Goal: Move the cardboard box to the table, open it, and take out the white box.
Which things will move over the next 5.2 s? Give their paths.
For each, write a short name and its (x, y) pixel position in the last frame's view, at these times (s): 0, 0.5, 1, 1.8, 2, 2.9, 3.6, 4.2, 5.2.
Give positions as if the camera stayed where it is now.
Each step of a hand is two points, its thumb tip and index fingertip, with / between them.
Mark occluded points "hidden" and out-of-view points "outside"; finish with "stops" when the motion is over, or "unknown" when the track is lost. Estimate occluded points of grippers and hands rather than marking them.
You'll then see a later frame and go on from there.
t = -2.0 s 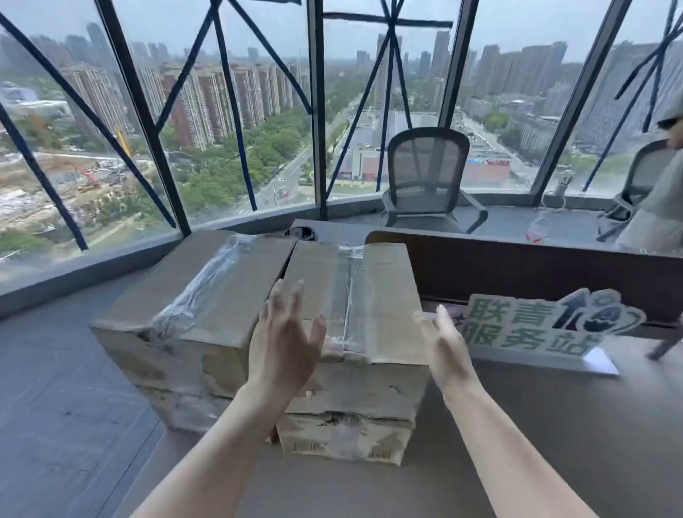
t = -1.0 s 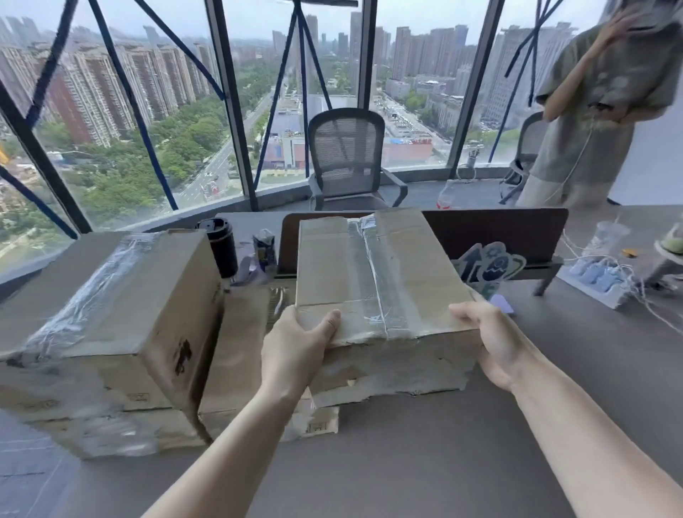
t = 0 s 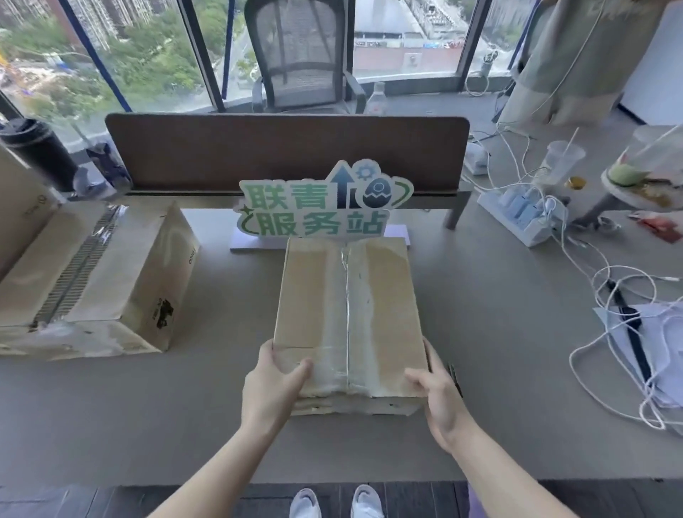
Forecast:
slim utility knife: (456, 379) (454, 378) (442, 280) (344, 234) (339, 234) (367, 228) (352, 244) (339, 268) (341, 379)
left hand: (305, 360)/(286, 341) (301, 309)/(281, 288) (324, 277)/(309, 257) (312, 244)/(320, 240) (312, 242)/(320, 240) (314, 244)/(319, 241) (322, 275)/(321, 264) (314, 282)/(317, 261) (322, 320)/(321, 289)
right hand: (406, 373)/(404, 334) (453, 388)/(471, 390) (447, 294)/(444, 303) (354, 227)/(355, 237) (348, 229)/(348, 237) (377, 220)/(383, 227) (361, 252)/(359, 261) (353, 280)/(351, 278) (358, 397)/(351, 391)

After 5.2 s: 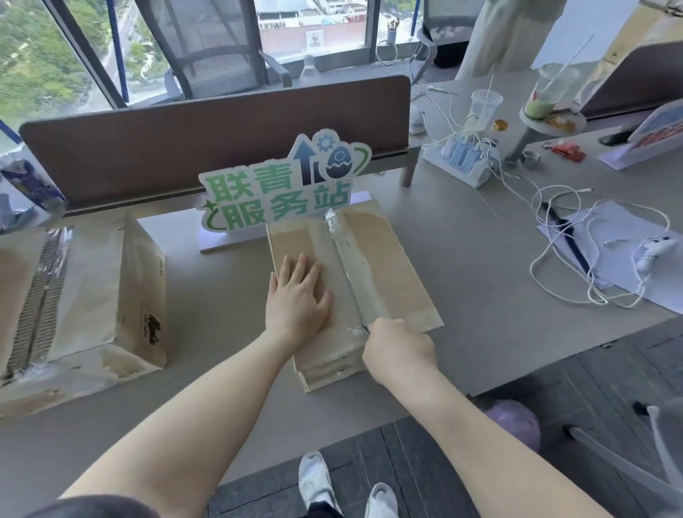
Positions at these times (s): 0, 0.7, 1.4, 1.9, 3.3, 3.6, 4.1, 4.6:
slim utility knife: (367, 330) (392, 365) (367, 365) (338, 375) (443, 270) (432, 275) hidden hidden
left hand: (327, 288)/(316, 261) (328, 299)/(323, 275) (326, 307)/(332, 285) (322, 308)/(332, 286) (318, 227)/(302, 213) (313, 228)/(305, 216) (302, 222)/(304, 216) (302, 215)/(307, 217)
right hand: (385, 341)/(375, 340) (405, 379)/(407, 399) (376, 383)/(369, 372) (352, 391)/(348, 370) (446, 287)/(453, 299) (438, 285)/(443, 301) (340, 215)/(336, 204) (336, 211)/(340, 217)

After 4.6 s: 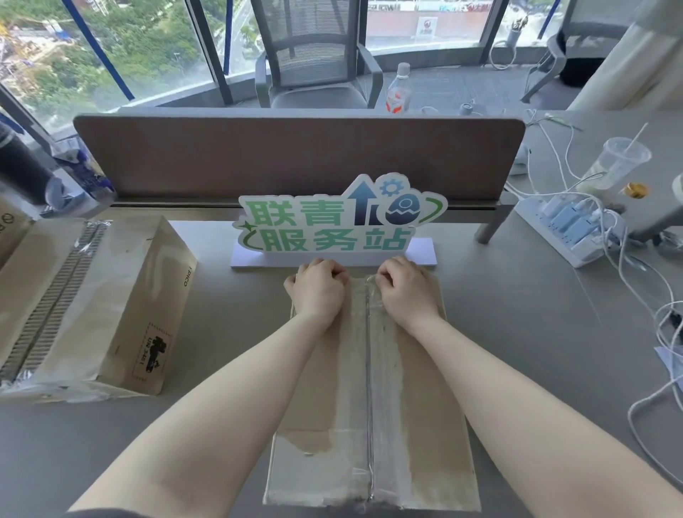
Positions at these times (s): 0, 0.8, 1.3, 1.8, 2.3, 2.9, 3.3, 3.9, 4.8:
taped brown cardboard box: (369, 390) (367, 385) (369, 389) (367, 406) (366, 393) (367, 407) (364, 413) outside (367, 507)
left hand: (338, 270)/(344, 271) (273, 262)/(275, 236) (323, 297)/(297, 271) (323, 360)/(318, 293) (312, 249)/(293, 205) (322, 288)/(321, 295) (335, 352)/(328, 357) (344, 486)/outside outside/(304, 465)
right hand: (381, 274)/(384, 283) (480, 271)/(470, 239) (423, 322)/(431, 304) (420, 360)/(429, 307) (430, 248)/(437, 217) (401, 291)/(397, 286) (396, 375)/(405, 384) (417, 494)/outside outside/(425, 485)

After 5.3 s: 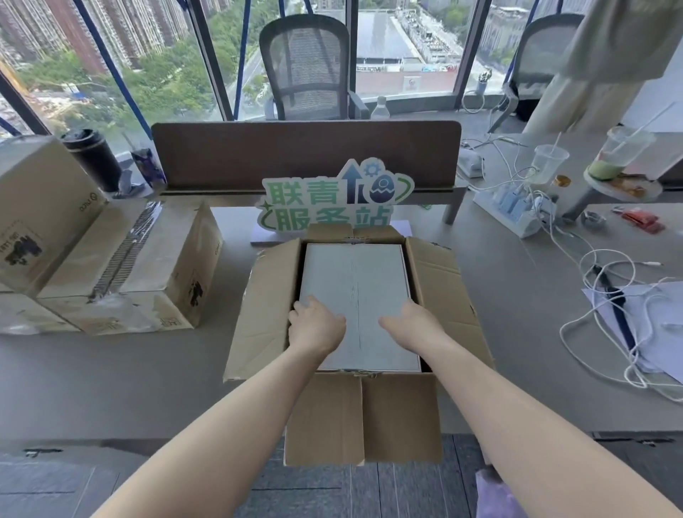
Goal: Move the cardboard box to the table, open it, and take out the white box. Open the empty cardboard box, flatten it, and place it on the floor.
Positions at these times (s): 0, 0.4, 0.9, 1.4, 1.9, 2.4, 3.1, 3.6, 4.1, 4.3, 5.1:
white box: (356, 307) (359, 308) (347, 304) (345, 274) (439, 215) (520, 206) (509, 237) (501, 247) (506, 241) stops
left hand: (336, 316)/(308, 305) (329, 303)/(305, 303) (306, 307)/(301, 309) (294, 260)/(288, 269) (390, 198)/(375, 196) (496, 199)/(484, 199) (491, 232)/(486, 226) (483, 241)/(475, 232) (484, 240)/(477, 226) (482, 233)/(471, 225) (281, 349)/(303, 347)
right hand: (388, 321)/(393, 319) (395, 321)/(405, 312) (387, 321)/(385, 306) (397, 283)/(389, 269) (515, 217)/(522, 202) (586, 206)/(579, 198) (557, 233)/(561, 224) (547, 245)/(544, 240) (550, 235)/(551, 227) (543, 225)/(542, 213) (428, 368)/(398, 347)

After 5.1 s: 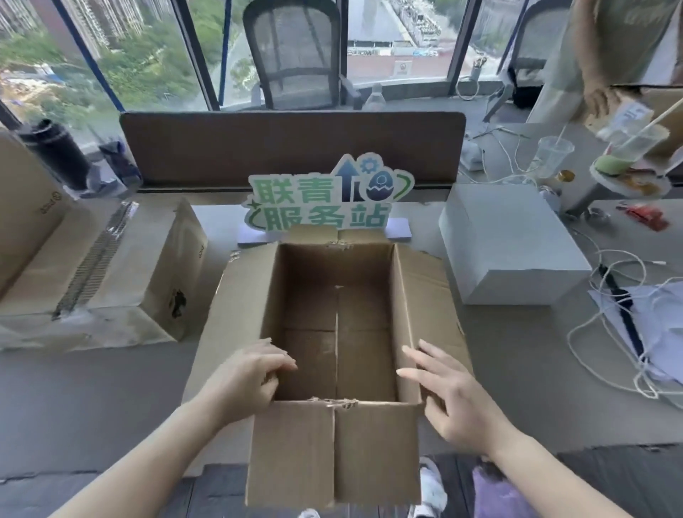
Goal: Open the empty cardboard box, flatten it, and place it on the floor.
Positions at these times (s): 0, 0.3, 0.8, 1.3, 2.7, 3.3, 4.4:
taped brown cardboard box: (334, 347) (327, 354) (335, 334) (339, 341) (354, 346) (340, 333) (329, 330)
left hand: (268, 377)/(293, 373) (249, 415)/(284, 402) (282, 386)/(265, 344) (263, 433)/(262, 423) (261, 411)/(278, 361) (255, 286)/(250, 318) (298, 295)/(277, 264)
right hand: (432, 396)/(399, 373) (421, 436)/(394, 397) (407, 387)/(429, 345) (428, 431)/(423, 414) (423, 414)/(429, 348) (407, 307)/(406, 288) (415, 324)/(416, 313)

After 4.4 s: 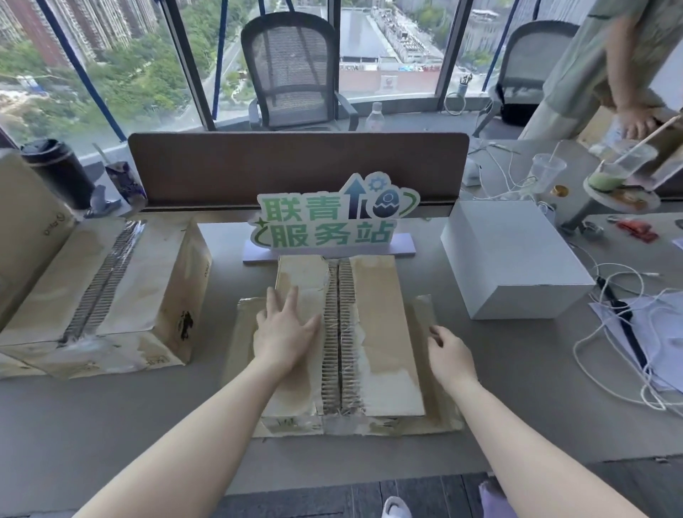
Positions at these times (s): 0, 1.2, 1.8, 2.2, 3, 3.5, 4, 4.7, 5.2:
slim utility knife: (434, 335) (390, 247) (353, 240) (347, 244) (337, 254) (348, 256) (358, 222) (339, 263) (331, 279)
left hand: (318, 312)/(294, 281) (315, 265)/(302, 253) (313, 260)/(309, 259) (314, 260)/(310, 257) (313, 261)/(309, 254) (314, 263)/(309, 258) (308, 260)/(306, 254) (309, 297)/(305, 272) (303, 299)/(304, 276)
right hand: (432, 337)/(430, 327) (400, 257)/(395, 265) (366, 239)/(364, 248) (358, 241)/(364, 250) (343, 247)/(346, 254) (353, 247)/(357, 253) (367, 224)/(372, 232) (351, 270)/(348, 263) (339, 303)/(337, 295)

